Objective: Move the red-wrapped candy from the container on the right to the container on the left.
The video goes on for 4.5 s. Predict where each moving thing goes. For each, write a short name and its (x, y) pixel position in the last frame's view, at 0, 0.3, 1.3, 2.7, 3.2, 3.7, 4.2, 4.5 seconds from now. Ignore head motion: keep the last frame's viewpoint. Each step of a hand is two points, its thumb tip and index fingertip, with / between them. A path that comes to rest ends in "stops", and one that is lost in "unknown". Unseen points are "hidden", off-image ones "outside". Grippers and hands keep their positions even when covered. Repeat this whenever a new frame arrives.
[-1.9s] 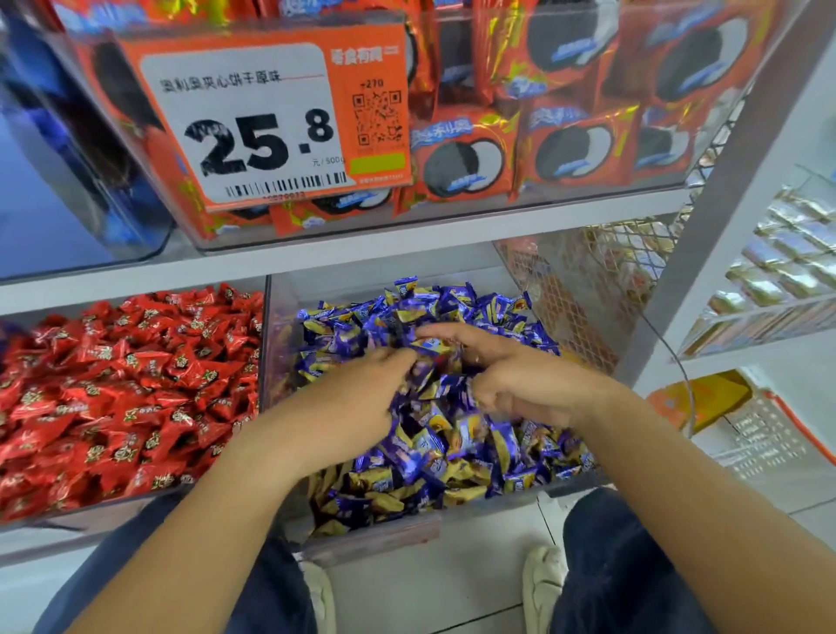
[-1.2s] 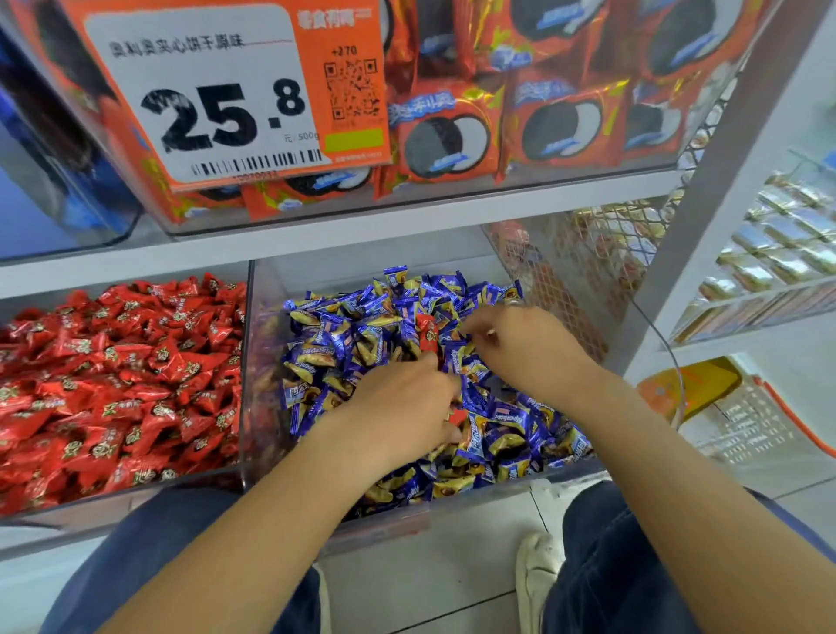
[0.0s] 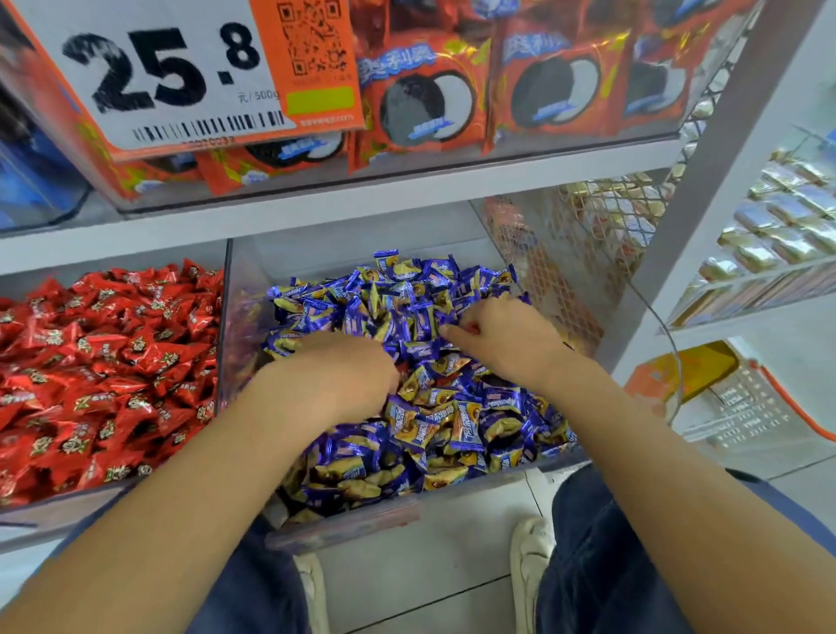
red-wrapped candy: (398, 371) (401, 368) (411, 356) (34, 344) hidden hidden hidden hidden
red-wrapped candy: (435, 348) (440, 355) (492, 339) (24, 359) hidden hidden hidden hidden
left hand: (362, 369)/(388, 384) (354, 387)/(393, 403) (418, 336)/(386, 362) (58, 322)/(88, 337) (282, 300)/(242, 262) (302, 296)/(242, 244) (295, 300)/(247, 247) (289, 294)/(246, 248)
right hand: (439, 325)/(479, 349) (414, 363)/(411, 348) (496, 326)/(514, 348) (39, 349)/(47, 342) (451, 303)/(452, 295) (325, 281)/(360, 280) (377, 347)/(376, 376) (425, 272)/(436, 286)

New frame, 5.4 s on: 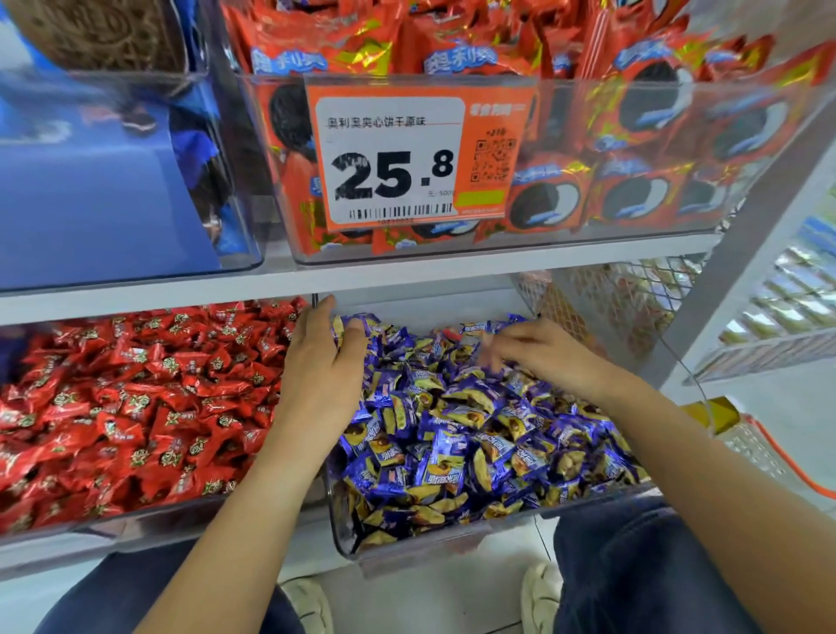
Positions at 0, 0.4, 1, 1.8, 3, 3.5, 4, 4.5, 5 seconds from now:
red-wrapped candy: (451, 336) (459, 332) (464, 408) hidden hidden hidden hidden hidden hidden
left hand: (355, 317)/(337, 290) (344, 318)/(330, 289) (464, 414)/(459, 378) (339, 390)/(333, 337) (335, 386)/(328, 337) (339, 380)/(325, 329) stops
right hand: (480, 340)/(485, 369) (457, 340)/(457, 335) (434, 393)/(452, 390) (425, 405)/(422, 372) (442, 397)/(428, 367) (355, 359)/(350, 313) (413, 436)/(396, 407) (495, 344)/(499, 321) (396, 430)/(396, 406)

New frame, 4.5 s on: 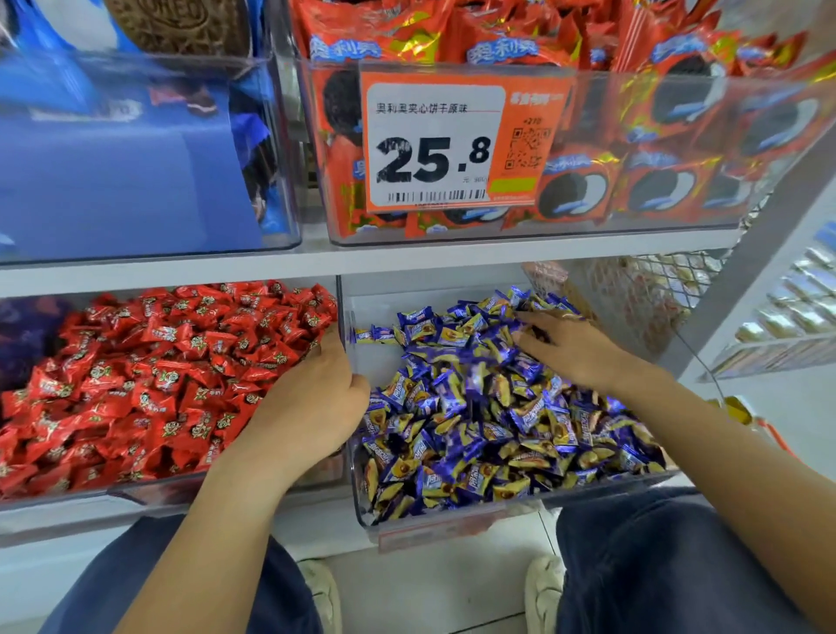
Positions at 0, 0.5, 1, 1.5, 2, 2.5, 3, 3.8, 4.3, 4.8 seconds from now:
red-wrapped candy: hidden hidden hidden hidden (467, 356) (274, 313) hidden hidden hidden hidden
left hand: (356, 368)/(345, 319) (357, 367)/(347, 314) (358, 365)/(345, 315) (359, 367)/(345, 311) (385, 355)/(362, 286) (295, 314)/(271, 292) (384, 327)/(386, 310) (584, 373)/(576, 329) (498, 384)/(481, 355) (562, 486)/(611, 468)
right hand: (511, 335)/(514, 313) (413, 414)/(412, 392) (404, 332)/(418, 355) (392, 385)/(371, 351) (468, 366)/(464, 344) (562, 321)/(557, 315) (498, 390)/(507, 353) (627, 340)/(615, 293) (655, 364)/(612, 307) (652, 365)/(612, 317)

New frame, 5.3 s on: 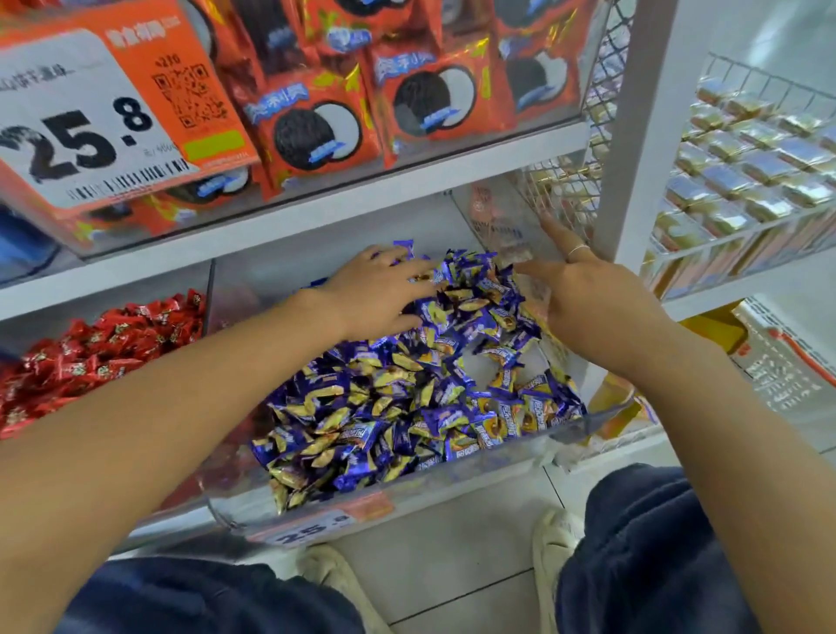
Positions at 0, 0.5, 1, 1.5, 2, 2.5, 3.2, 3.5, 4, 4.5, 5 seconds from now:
red-wrapped candy: hidden hidden hidden hidden (356, 383) (363, 382) (297, 344) (198, 357) hidden hidden hidden
left hand: (422, 322)/(439, 286) (380, 473)/(438, 391) (402, 345)/(427, 312) (387, 307)/(340, 275) (516, 403)/(510, 357) (356, 377)/(359, 381) (290, 321)/(290, 321) (190, 342)/(187, 338) (208, 344)/(184, 306) (234, 376)/(221, 308) (232, 381)/(223, 309)
right hand: (560, 298)/(514, 254) (557, 298)/(516, 260) (555, 300)/(514, 259) (555, 297)/(514, 258) (555, 292)/(527, 249) (547, 290)/(526, 253) (392, 406)/(384, 378) (426, 353)/(413, 335) (386, 352)/(398, 357) (335, 420)/(352, 395) (415, 317)/(426, 287)

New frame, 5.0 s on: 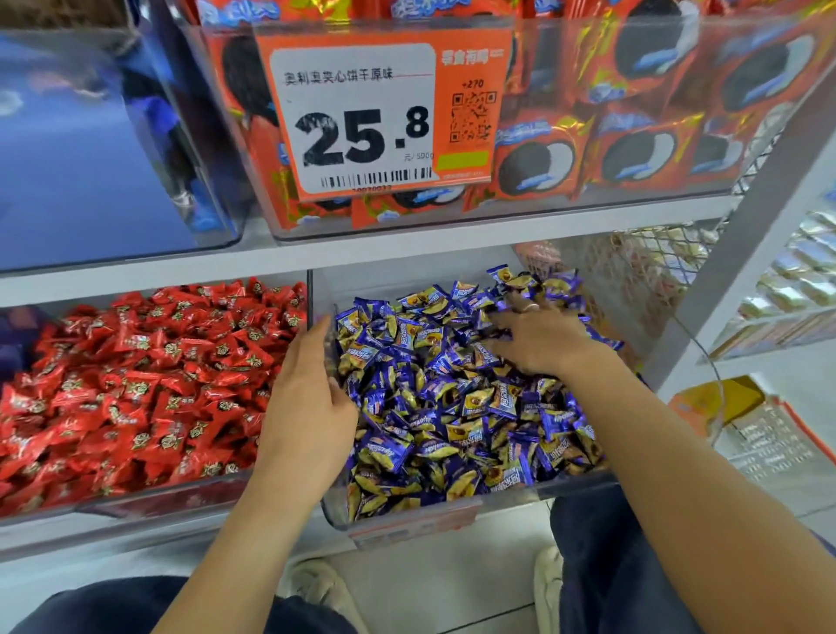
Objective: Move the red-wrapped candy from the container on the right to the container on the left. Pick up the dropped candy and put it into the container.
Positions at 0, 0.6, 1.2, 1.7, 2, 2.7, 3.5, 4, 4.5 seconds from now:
clear bin of blue-wrapped candies: (470, 395) (470, 395) (470, 395) (476, 376) (475, 359) (465, 348) hidden hidden (496, 386)
blue-and-gold wrapped candy: hidden hidden hidden hidden hidden outside outside outside (514, 629)
left hand: (328, 379)/(329, 306) (327, 381)/(335, 309) (332, 391)/(340, 315) (487, 541)/(451, 518) (431, 508)/(436, 490) (443, 444)/(455, 411) outside outside (487, 600)/(495, 615)
right hand: (485, 340)/(491, 312) (505, 337)/(509, 302) (452, 429)/(431, 383) (595, 498)/(600, 471) (621, 447)/(606, 436) (565, 423)/(556, 406) outside outside (501, 633)/(503, 601)

